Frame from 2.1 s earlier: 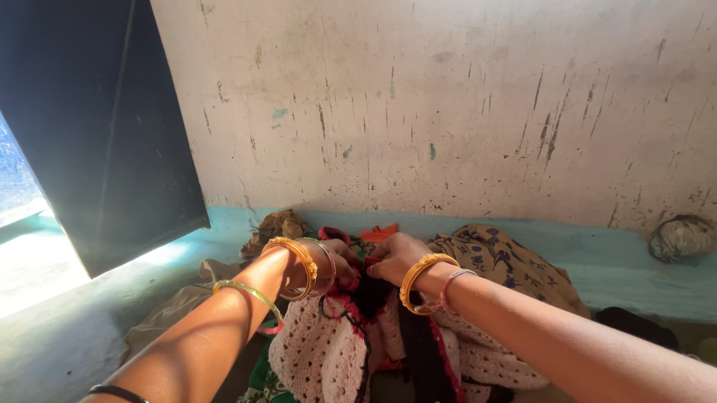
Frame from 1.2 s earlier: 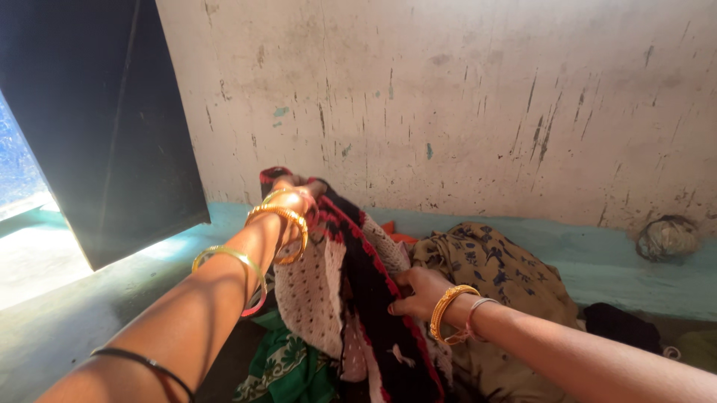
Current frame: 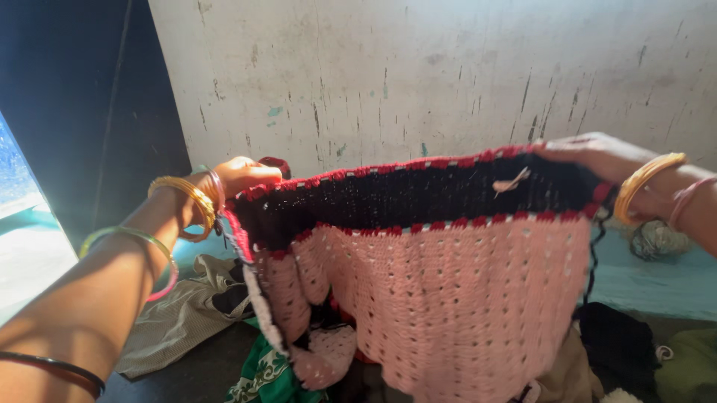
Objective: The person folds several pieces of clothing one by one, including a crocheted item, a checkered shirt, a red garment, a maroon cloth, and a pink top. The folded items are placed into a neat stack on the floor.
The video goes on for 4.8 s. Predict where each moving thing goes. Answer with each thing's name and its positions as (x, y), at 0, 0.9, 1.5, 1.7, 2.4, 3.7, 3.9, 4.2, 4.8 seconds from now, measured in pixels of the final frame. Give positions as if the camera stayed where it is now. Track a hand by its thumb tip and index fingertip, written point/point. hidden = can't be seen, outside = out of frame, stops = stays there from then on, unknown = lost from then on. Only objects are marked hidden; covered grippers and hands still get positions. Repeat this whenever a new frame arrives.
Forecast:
pink crocheted shawl with black and red border: (420, 274) (448, 298) (388, 331) (389, 329) (387, 324) (297, 280) (311, 263) (340, 262) (372, 224)
left hand: (272, 177)/(269, 188) (323, 238)/(328, 218) (379, 238)/(380, 230) (384, 235)/(386, 226) (350, 222)/(370, 209) (226, 99)/(231, 81) (187, 120)/(193, 102) (200, 147)/(207, 133) (226, 137)/(231, 127)
right hand: (538, 146)/(531, 156) (530, 184)/(531, 203) (380, 249)/(380, 231) (386, 241)/(376, 234) (398, 243)/(381, 235) (424, 332)/(436, 324) (493, 236)/(501, 231) (545, 196)/(566, 180) (602, 72)/(586, 78)

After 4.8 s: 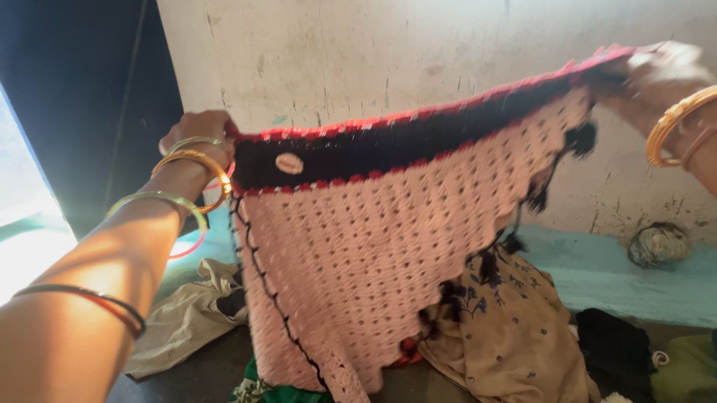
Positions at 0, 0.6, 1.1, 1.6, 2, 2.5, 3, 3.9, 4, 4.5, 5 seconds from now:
pink crocheted shawl with black and red border: (370, 229) (411, 225) (358, 285) (362, 311) (359, 306) (359, 301) (350, 271) (406, 218) (419, 221) (387, 286) (379, 345)
left hand: (229, 147)/(233, 137) (242, 120)/(253, 117) (282, 203)/(274, 204) (360, 191)/(361, 185) (366, 195)/(365, 188) (360, 204)/(366, 186) (310, 152)/(329, 122) (294, 36)/(300, 26) (297, 42)/(302, 33) (333, 182)/(329, 166) (306, 262)/(317, 252)
right hand: (587, 83)/(573, 88) (581, 133)/(576, 134) (529, 165)/(540, 178) (389, 181)/(392, 185) (386, 180)/(384, 184) (370, 178)/(394, 142) (429, 243)/(429, 229) (507, 76)/(503, 70) (511, 74)/(505, 68) (460, 187)/(460, 179) (438, 261)/(435, 264)

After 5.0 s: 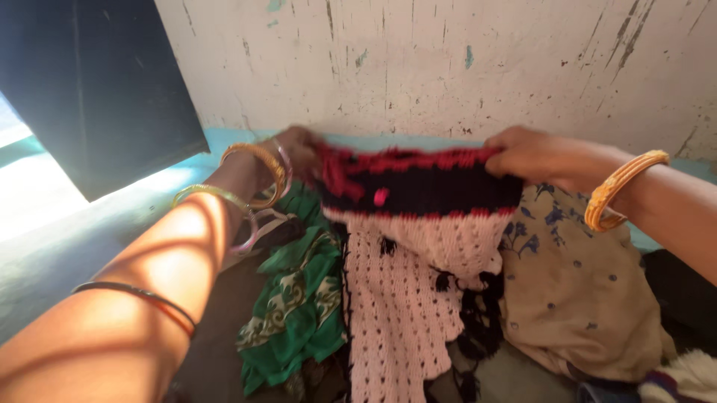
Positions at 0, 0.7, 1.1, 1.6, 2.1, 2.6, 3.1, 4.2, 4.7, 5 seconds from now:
pink crocheted shawl with black and red border: (409, 263) (401, 307) (402, 307) (406, 324) (412, 303) (446, 192) (465, 365) (441, 317) (441, 320) (451, 314)
left hand: (323, 169)/(336, 159) (323, 312)/(334, 293) (352, 277)/(348, 255) (373, 281)/(380, 242) (363, 265)/(367, 240) (380, 152)/(386, 129) (392, 397)/(403, 372) (427, 402)/(442, 319) outside/(429, 323) (431, 394)/(433, 306)
right hand: (488, 169)/(482, 174) outside/(442, 388) (447, 280)/(442, 249) (433, 296)/(436, 273) (461, 284)/(457, 271) (513, 150)/(511, 107) (538, 386)/(520, 349) outside/(446, 328) (477, 387)/(439, 319) (488, 363)/(451, 305)

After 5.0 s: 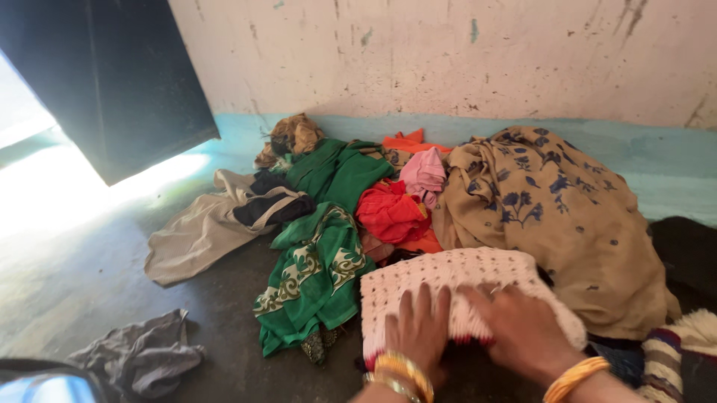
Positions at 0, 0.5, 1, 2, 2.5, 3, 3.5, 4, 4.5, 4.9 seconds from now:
pink crocheted shawl with black and red border: (462, 297) (280, 196) (224, 286) (204, 295) (246, 298) stops
beige checkered and black garment: (224, 218) (224, 218) (224, 218) (225, 203) (250, 208) (253, 206) (249, 208) (272, 191) (352, 176) (389, 190)
left hand: (443, 373)/(444, 287) (246, 233)/(284, 159) (150, 338)/(198, 297) (153, 260)/(163, 246) (247, 227)/(219, 195) (227, 163)/(223, 164) (263, 230)/(264, 223) (253, 168)/(251, 175) (375, 86)/(385, 81) (404, 85)/(432, 82)
right hand: (500, 341)/(461, 285) (310, 232)/(301, 159) (211, 345)/(192, 299) (201, 297)/(212, 281) (215, 278)/(222, 264) (212, 273)/(224, 264) (219, 295)/(230, 266) (229, 288)/(238, 257) (368, 197)/(395, 141) (513, 166)/(517, 149)

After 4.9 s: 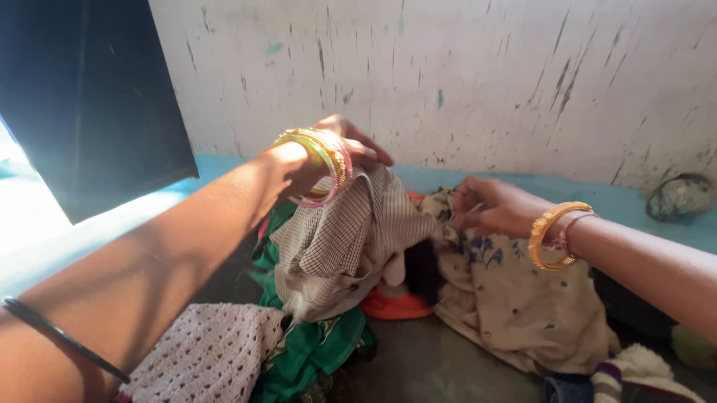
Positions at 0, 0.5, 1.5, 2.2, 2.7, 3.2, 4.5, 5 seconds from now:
beige checkered and black garment: (353, 241) (393, 217) (459, 209) (414, 245) (411, 232) (416, 206) (409, 143) (419, 256)
left hand: (364, 159)/(386, 157) (381, 96)/(389, 85) (434, 245)/(401, 156) (407, 157)/(396, 150) (405, 130)/(389, 132) (402, 97)/(379, 92) (382, 97)/(383, 88) (320, 145)/(328, 141)
right hand: (454, 223)/(458, 208) (447, 176)/(449, 169) (518, 111)/(508, 122) (503, 194)/(499, 206) (453, 223)/(472, 231) (437, 209)/(459, 174) (533, 17)/outside (502, 160)/(484, 155)

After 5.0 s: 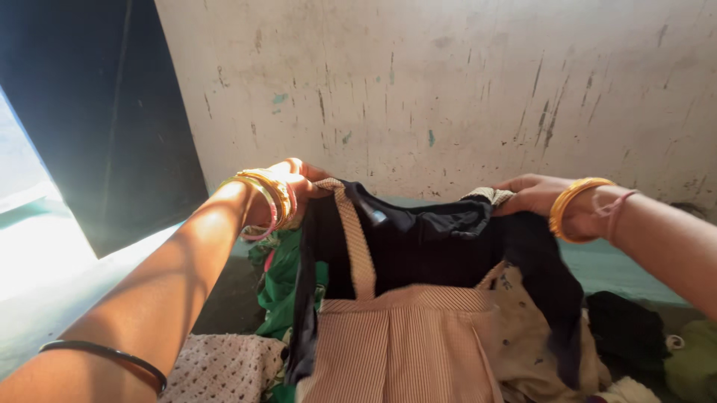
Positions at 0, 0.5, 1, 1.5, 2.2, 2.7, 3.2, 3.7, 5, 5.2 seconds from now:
beige checkered and black garment: (414, 297) (412, 253) (398, 265) (406, 245) (416, 249) (432, 247) (452, 251) (460, 261) (439, 264) (446, 250)
left hand: (320, 196)/(329, 191) (314, 164)/(331, 166) (309, 149)/(322, 151) (394, 113)/(381, 137) (400, 134)/(406, 135) (414, 147)/(390, 138) (382, 194)/(384, 195) (388, 212)/(374, 204) (408, 212)/(405, 213) (394, 199)/(391, 195)
right hand: (484, 211)/(470, 204) (492, 151)/(478, 161) (476, 148)/(464, 159) (394, 131)/(397, 146) (399, 150)/(429, 118) (426, 153)/(423, 140) (435, 148)/(441, 143) (444, 150)/(454, 154) (442, 135)/(429, 162) (445, 119)/(442, 130)

